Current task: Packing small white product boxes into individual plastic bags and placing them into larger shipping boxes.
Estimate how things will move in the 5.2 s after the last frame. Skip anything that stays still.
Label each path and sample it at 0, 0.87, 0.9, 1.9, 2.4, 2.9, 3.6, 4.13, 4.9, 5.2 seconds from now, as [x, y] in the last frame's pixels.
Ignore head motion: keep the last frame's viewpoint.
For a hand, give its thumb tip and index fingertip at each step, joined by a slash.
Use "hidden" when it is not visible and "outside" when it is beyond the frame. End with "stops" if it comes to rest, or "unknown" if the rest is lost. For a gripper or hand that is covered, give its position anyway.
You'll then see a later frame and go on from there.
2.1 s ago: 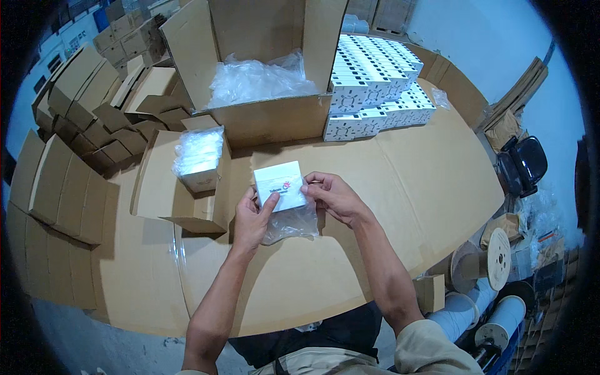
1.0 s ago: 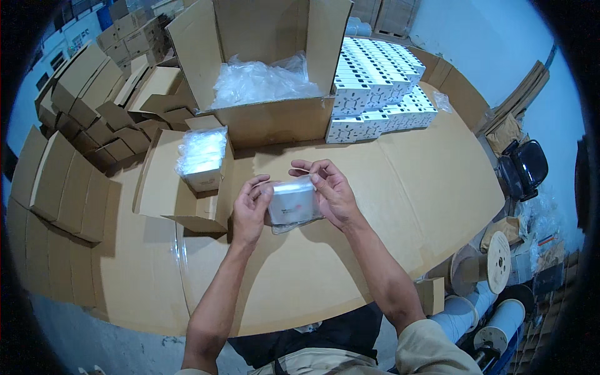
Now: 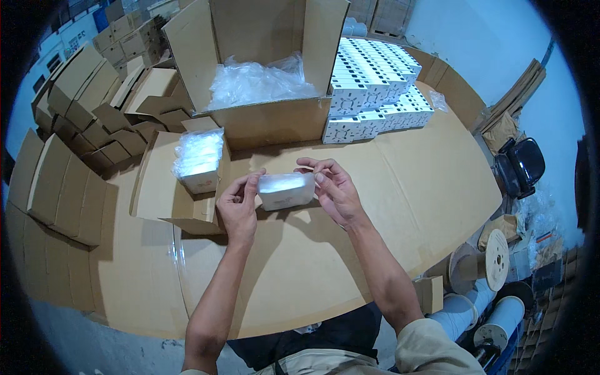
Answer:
small white product box: [287, 192] [287, 197] [286, 198] [287, 196] [292, 193] [285, 195] [244, 153] [201, 172] [194, 181] [199, 185]
clear plastic bag: [287, 190] [286, 193] [285, 193] [286, 192] [292, 191] [285, 194] [242, 152] [199, 171] [192, 179] [197, 183]
left hand: [258, 177]/[259, 171] [273, 187]/[271, 188] [272, 186]/[269, 189] [270, 183]/[262, 184] [291, 203]/[294, 190] [284, 196]/[277, 180] [277, 275]/[257, 243] [271, 286]/[251, 259] [267, 281]/[252, 254] [280, 251]/[267, 221]
right hand: [318, 176]/[316, 169] [302, 189]/[299, 187] [301, 189]/[300, 188] [303, 196]/[296, 183] [301, 195]/[297, 180] [302, 195]/[297, 180] [274, 158]/[271, 144] [228, 165]/[224, 151] [210, 182]/[206, 176] [246, 171]/[242, 156]

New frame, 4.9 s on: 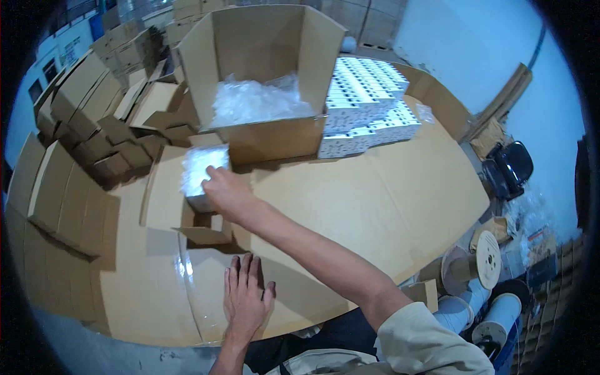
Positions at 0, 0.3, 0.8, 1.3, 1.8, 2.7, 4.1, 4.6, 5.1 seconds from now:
small white product box: hidden hidden [399, 99] [394, 101] [390, 107] [357, 157] [287, 185] stops
left hand: [270, 286]/[255, 261] [282, 258]/[268, 230] [283, 203]/[277, 182] unknown
right hand: [214, 194]/[210, 189] [250, 184]/[246, 170] [386, 132]/[385, 124] [387, 110]/[388, 96] [390, 113]/[393, 102] [368, 161]/[369, 150] [303, 193]/[304, 178] [315, 189]/[313, 170] [318, 187]/[316, 178]

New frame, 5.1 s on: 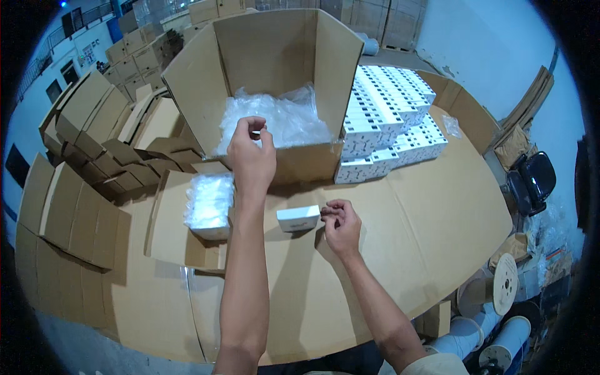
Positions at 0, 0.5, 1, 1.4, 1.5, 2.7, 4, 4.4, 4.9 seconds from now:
clear plastic bag: hidden [289, 127] [298, 115] [304, 91] [304, 114] [302, 247] [288, 256] [308, 267] [300, 267]
left hand: [263, 128]/[260, 121] [294, 121]/[282, 119] [286, 93]/[283, 95] [263, 94]/[263, 96] [260, 123]/[261, 126] [265, 250]/[265, 249] [250, 242]/[255, 239] [286, 249]/[276, 242] [274, 243]/[264, 234]
right hand: [332, 215]/[331, 205] [331, 220]/[330, 210] [331, 218]/[330, 210] [332, 215]/[332, 208] [332, 218]/[332, 210] [331, 234]/[328, 241] [325, 274]/[331, 272] [326, 240]/[320, 242] [334, 241]/[328, 245]

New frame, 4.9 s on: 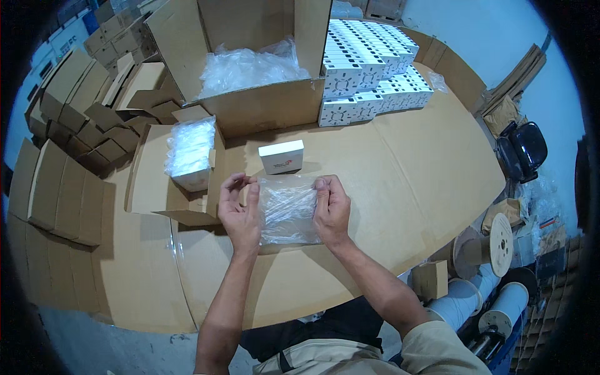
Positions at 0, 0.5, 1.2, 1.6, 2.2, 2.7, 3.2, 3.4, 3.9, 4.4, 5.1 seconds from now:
small white product box: [281, 157] [281, 157] [281, 157] [281, 157] [281, 157] [281, 157] [281, 157] [281, 157] [281, 157] [282, 154] [298, 137]
clear plastic bag: [288, 210] [288, 210] [286, 196] [292, 205] [290, 207] [291, 216] [285, 202] [284, 202] [280, 192] [279, 194] [283, 200]
left hand: [258, 185]/[248, 177] [254, 186]/[258, 185] [265, 188]/[266, 188] [286, 200]/[277, 189] [287, 200]/[277, 190] [288, 205]/[272, 190] [298, 212]/[278, 188] [298, 213]/[280, 197] [290, 207]/[274, 194] stops
right hand: [322, 179]/[316, 186] [319, 178]/[316, 183] [310, 180]/[307, 188] [314, 176]/[310, 178] [300, 184]/[301, 176] [287, 202]/[284, 192] [284, 194]/[277, 188] [281, 187]/[281, 184] [315, 153]/[309, 134] [300, 161]/[299, 141] [323, 148]/[330, 140]

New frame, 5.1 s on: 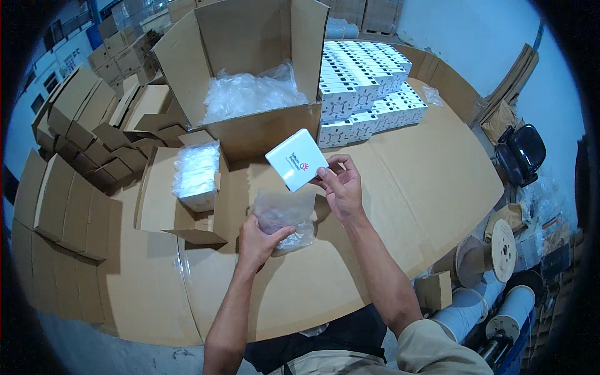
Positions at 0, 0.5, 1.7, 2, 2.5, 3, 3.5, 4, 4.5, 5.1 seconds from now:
small white product box: [297, 160] [291, 187] [282, 203] [282, 204] [280, 208] [283, 206] [284, 213] [285, 213] [284, 213] [291, 211]
clear plastic bag: [285, 219] [284, 220] [286, 234] [285, 223] [280, 205] [280, 201] [282, 210] [282, 209] [282, 210] [289, 210]
left hand: [294, 229]/[279, 212] [292, 228]/[277, 212] [257, 204]/[259, 206] [251, 202]/[256, 204] [246, 204]/[247, 200] [278, 210]/[267, 195] [267, 206]/[268, 206] [265, 204]/[259, 208] [266, 204]/[258, 203] [284, 218]/[284, 207]
right hand: [322, 170]/[328, 161] [313, 179]/[318, 170] [305, 192]/[304, 193] [306, 188]/[305, 187] [312, 185]/[309, 180] [294, 205]/[290, 188] [299, 204]/[296, 203] [300, 203]/[297, 186] [300, 213]/[291, 199] [299, 212]/[292, 197]

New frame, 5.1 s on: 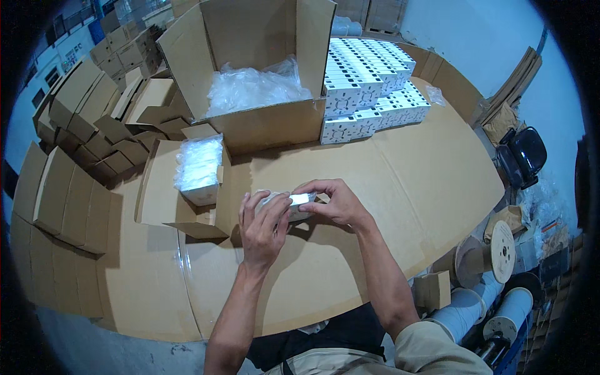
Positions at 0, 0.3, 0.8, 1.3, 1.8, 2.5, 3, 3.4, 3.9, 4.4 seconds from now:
small white product box: [293, 206] [287, 208] [286, 208] [286, 206] [287, 186] [202, 180] [193, 195] [201, 201] stops
clear plastic bag: [292, 204] [286, 207] [285, 207] [285, 206] [281, 185] [198, 179] [190, 195] [199, 200] stops
left hand: [286, 212]/[287, 202] [285, 210]/[277, 196] [285, 210]/[277, 199] [281, 209]/[273, 202] [283, 225]/[250, 198] [286, 290]/[264, 262] [286, 287]/[265, 261] [288, 283]/[267, 255] [301, 220]/[287, 191] [296, 201]/[288, 176]
right hand: [301, 207]/[294, 192] [302, 208]/[297, 194] [302, 209]/[296, 195] [301, 203]/[297, 191] [304, 186]/[302, 177] [228, 182]/[225, 169] [217, 194]/[206, 186] [215, 194]/[214, 187] [335, 167]/[329, 145] [394, 100]/[392, 88]

